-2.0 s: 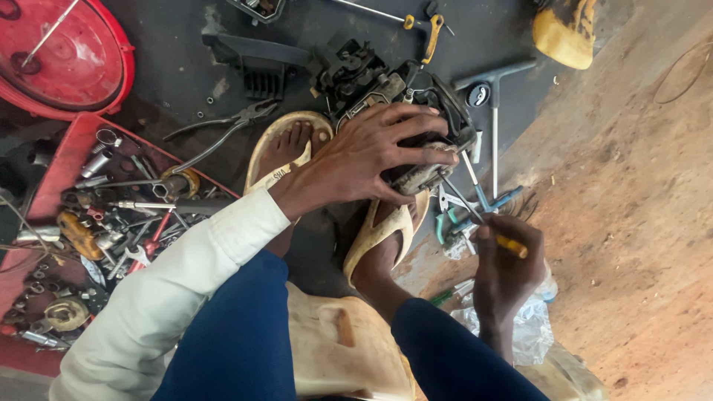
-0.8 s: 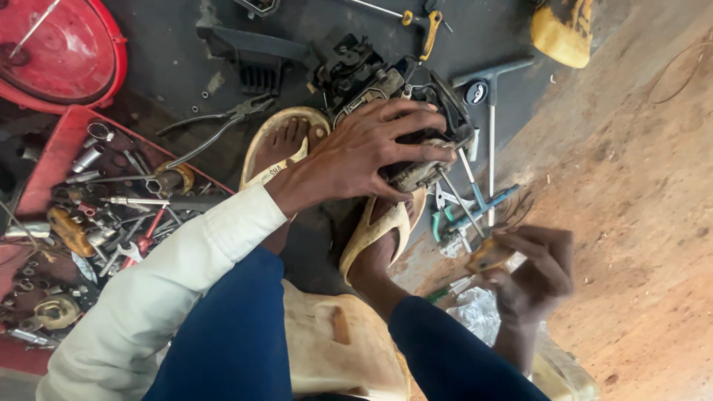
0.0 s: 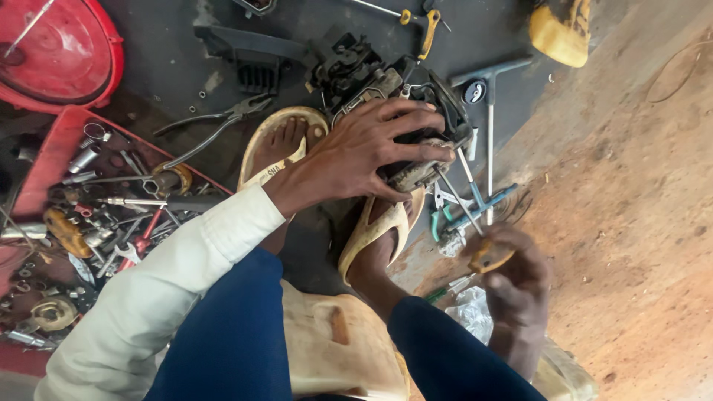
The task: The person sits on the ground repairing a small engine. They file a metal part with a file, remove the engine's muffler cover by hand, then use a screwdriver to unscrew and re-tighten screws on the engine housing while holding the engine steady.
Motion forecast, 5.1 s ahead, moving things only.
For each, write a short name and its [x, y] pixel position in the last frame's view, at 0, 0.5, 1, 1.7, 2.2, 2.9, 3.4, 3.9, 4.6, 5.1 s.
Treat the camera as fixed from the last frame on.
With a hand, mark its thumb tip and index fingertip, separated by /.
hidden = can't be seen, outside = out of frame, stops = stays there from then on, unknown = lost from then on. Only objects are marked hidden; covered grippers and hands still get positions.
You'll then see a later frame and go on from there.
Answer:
yellow T-handle screwdriver: [487, 247] [493, 239] [489, 243] [488, 242] [493, 241] [484, 245] [460, 204] [483, 239] [488, 227] [453, 186]
small engine: [390, 105] [392, 106] [392, 108] [400, 108] [398, 106] [391, 105] [386, 105] [375, 117] [389, 108] [406, 109]
left hand: [421, 209]/[473, 154] [420, 209]/[472, 156] [420, 211]/[477, 155] [417, 207]/[472, 157] [417, 210]/[473, 155] [415, 209]/[472, 155] [414, 204]/[469, 134] [420, 206]/[478, 135] [418, 204]/[463, 129] [424, 202]/[467, 129]
right hand: [496, 274]/[497, 235] [500, 258]/[510, 224] [511, 251]/[515, 217] [513, 238]/[522, 205] [479, 267]/[507, 228] [446, 277]/[468, 220] [478, 226]/[465, 193] [464, 207]/[457, 211] [466, 212]/[473, 197] [452, 195]/[473, 156]

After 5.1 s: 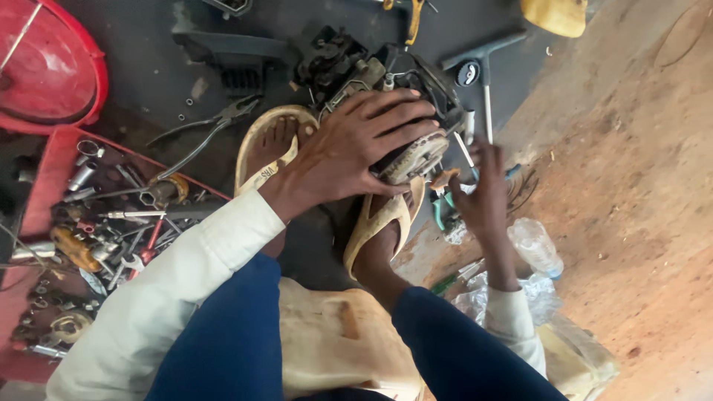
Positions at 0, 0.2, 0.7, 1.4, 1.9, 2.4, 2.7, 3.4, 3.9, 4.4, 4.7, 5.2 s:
small engine: [384, 100] [397, 106] [394, 115] [396, 164] [382, 159] [392, 159] stops
black plastic muffler cover: [237, 55] [237, 55] [237, 55] [237, 55] [237, 55] [244, 58] [267, 115] [396, 245] [394, 239] [401, 233] [395, 221] [400, 212]
left hand: [417, 193]/[453, 115] [422, 193]/[452, 114] [414, 192]/[428, 104] [396, 204]/[428, 129] [341, 121]/[342, 53] [263, 59]/[261, 10] [268, 140]/[267, 96] [373, 266]/[390, 253] [383, 263]/[394, 251] [380, 258]/[389, 245] [388, 247]/[416, 232] [385, 249]/[418, 241]
right hand: [451, 182]/[470, 140] [444, 153]/[474, 97] [419, 157]/[447, 122] [405, 228]/[442, 202] [395, 231]/[435, 207] [451, 231]/[466, 196] [478, 231]/[488, 215] [427, 260]/[453, 244] [423, 247]/[449, 234] [420, 243]/[447, 225] [422, 240]/[446, 218] [468, 197]/[455, 170]

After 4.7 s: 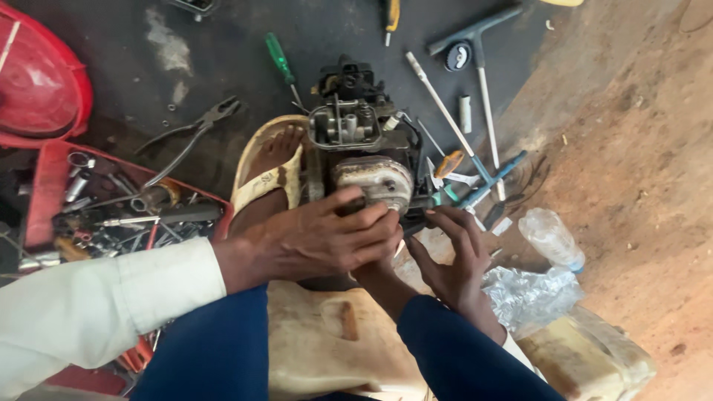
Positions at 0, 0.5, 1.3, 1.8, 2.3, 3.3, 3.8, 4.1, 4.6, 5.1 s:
yellow T-handle screwdriver: [448, 163] [451, 163] [492, 311] [462, 309] [435, 293] [425, 285] [395, 294] [414, 285] [414, 292] [417, 285]
black plastic muffler cover: [384, 217] [391, 208] [393, 244] [388, 245] [392, 241] [379, 232] [378, 235] [377, 238] [380, 247] [389, 221]
left hand: [366, 245]/[395, 228] [365, 247]/[398, 237] [391, 272]/[435, 253] [383, 267]/[424, 258] [380, 258]/[424, 248] [373, 250]/[411, 242] [374, 249]/[408, 239] [377, 248]/[409, 236] [378, 257]/[421, 242] [376, 243]/[395, 231]
right hand: [410, 236]/[431, 212] [465, 189]/[447, 160] [521, 351]/[501, 317] [479, 354]/[476, 327] [441, 321]/[443, 306] [427, 305]/[430, 290] [405, 320]/[395, 298] [397, 305]/[413, 273] [403, 310]/[425, 275] [404, 302]/[437, 262]

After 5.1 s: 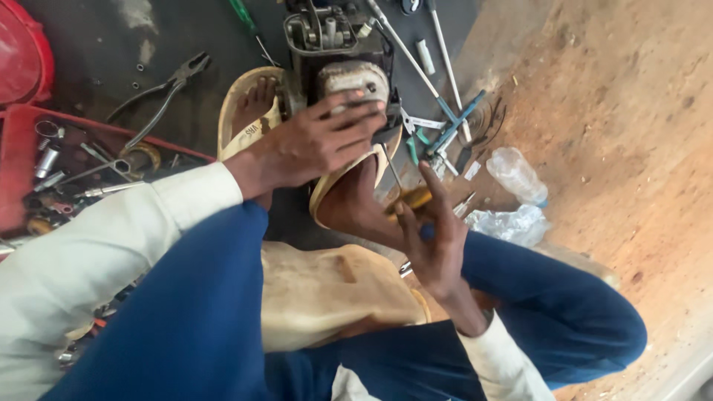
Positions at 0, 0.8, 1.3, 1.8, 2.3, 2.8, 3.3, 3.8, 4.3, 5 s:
yellow T-handle screwdriver: [405, 197] [407, 206] [409, 205] [406, 192] [409, 196] [410, 188] [396, 178] stops
left hand: [364, 148]/[380, 134] [358, 158]/[369, 143] [353, 161]/[366, 144] [354, 153]/[358, 143] [358, 148]/[354, 142] [356, 147]/[362, 139] [349, 147]/[363, 136] [353, 149]/[363, 138] [347, 147]/[364, 136] [348, 145]/[366, 136]
right hand: [396, 212]/[421, 168] [417, 212]/[424, 191] [424, 205]/[441, 182] [411, 202]/[443, 173] [385, 217]/[411, 189] [416, 194]/[420, 167] [417, 223]/[398, 178] [414, 194]/[419, 206] [391, 201]/[400, 203] [385, 189]/[401, 203]

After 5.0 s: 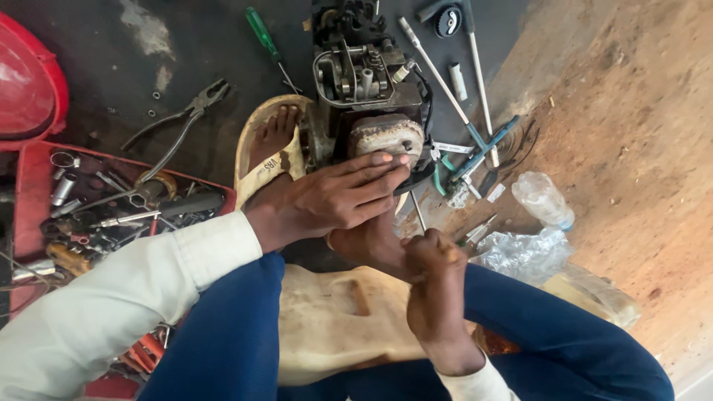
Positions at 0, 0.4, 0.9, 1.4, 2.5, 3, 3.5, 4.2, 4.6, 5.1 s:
yellow T-handle screwdriver: [427, 236] [424, 245] [433, 252] [436, 253] [423, 258] [422, 257] [433, 254] [426, 255] [425, 256] [434, 253]
black plastic muffler cover: [404, 184] [406, 182] [409, 181] [402, 185] [389, 187] [391, 187] [396, 187] [400, 186] stops
left hand: [374, 199]/[394, 191] [377, 199]/[395, 189] [388, 195]/[384, 190] [379, 190]/[379, 194] [367, 184]/[374, 189] [375, 186]/[378, 189] [377, 183]/[378, 191] [383, 185]/[384, 190] [384, 185]/[390, 186] [381, 183]/[391, 185]
right hand: [410, 243]/[426, 261] [430, 233]/[425, 231] [409, 275]/[443, 234] [431, 256]/[454, 231] [412, 283]/[434, 248] [411, 283]/[432, 240] [428, 272]/[461, 239] [411, 277]/[450, 247] [412, 280]/[438, 241] [432, 263]/[439, 239]

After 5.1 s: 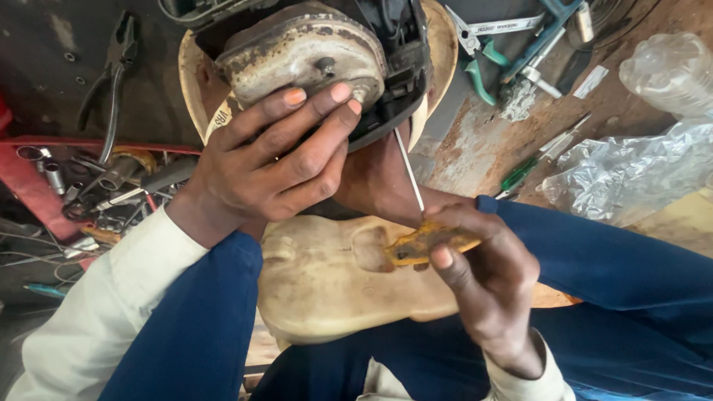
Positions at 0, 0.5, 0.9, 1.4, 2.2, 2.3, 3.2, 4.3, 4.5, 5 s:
yellow T-handle screwdriver: [429, 232] [438, 229] [425, 234] [421, 238] [433, 230] [428, 231] [406, 304] [338, 358] [333, 334] [409, 286]
black plastic muffler cover: [365, 134] [367, 132] [369, 130] [368, 131] [367, 132] [367, 132] [353, 187] [295, 212] [290, 209] [281, 220]
left hand: [330, 137]/[347, 136] [335, 137]/[347, 137] [335, 135]/[340, 141] [334, 135]/[343, 140] [336, 134]/[337, 142] [334, 134]/[337, 143] [327, 231]/[323, 211] [306, 255]/[319, 175] [304, 251]/[316, 174] [293, 263]/[324, 225]
right hand: [423, 249]/[440, 206] [419, 244]/[476, 193] [411, 271]/[443, 219] [402, 277]/[425, 219] [449, 260]/[467, 195] [433, 269]/[447, 210] [385, 344]/[401, 325] [355, 382]/[328, 349] [334, 398]/[329, 379] [367, 306]/[374, 302]

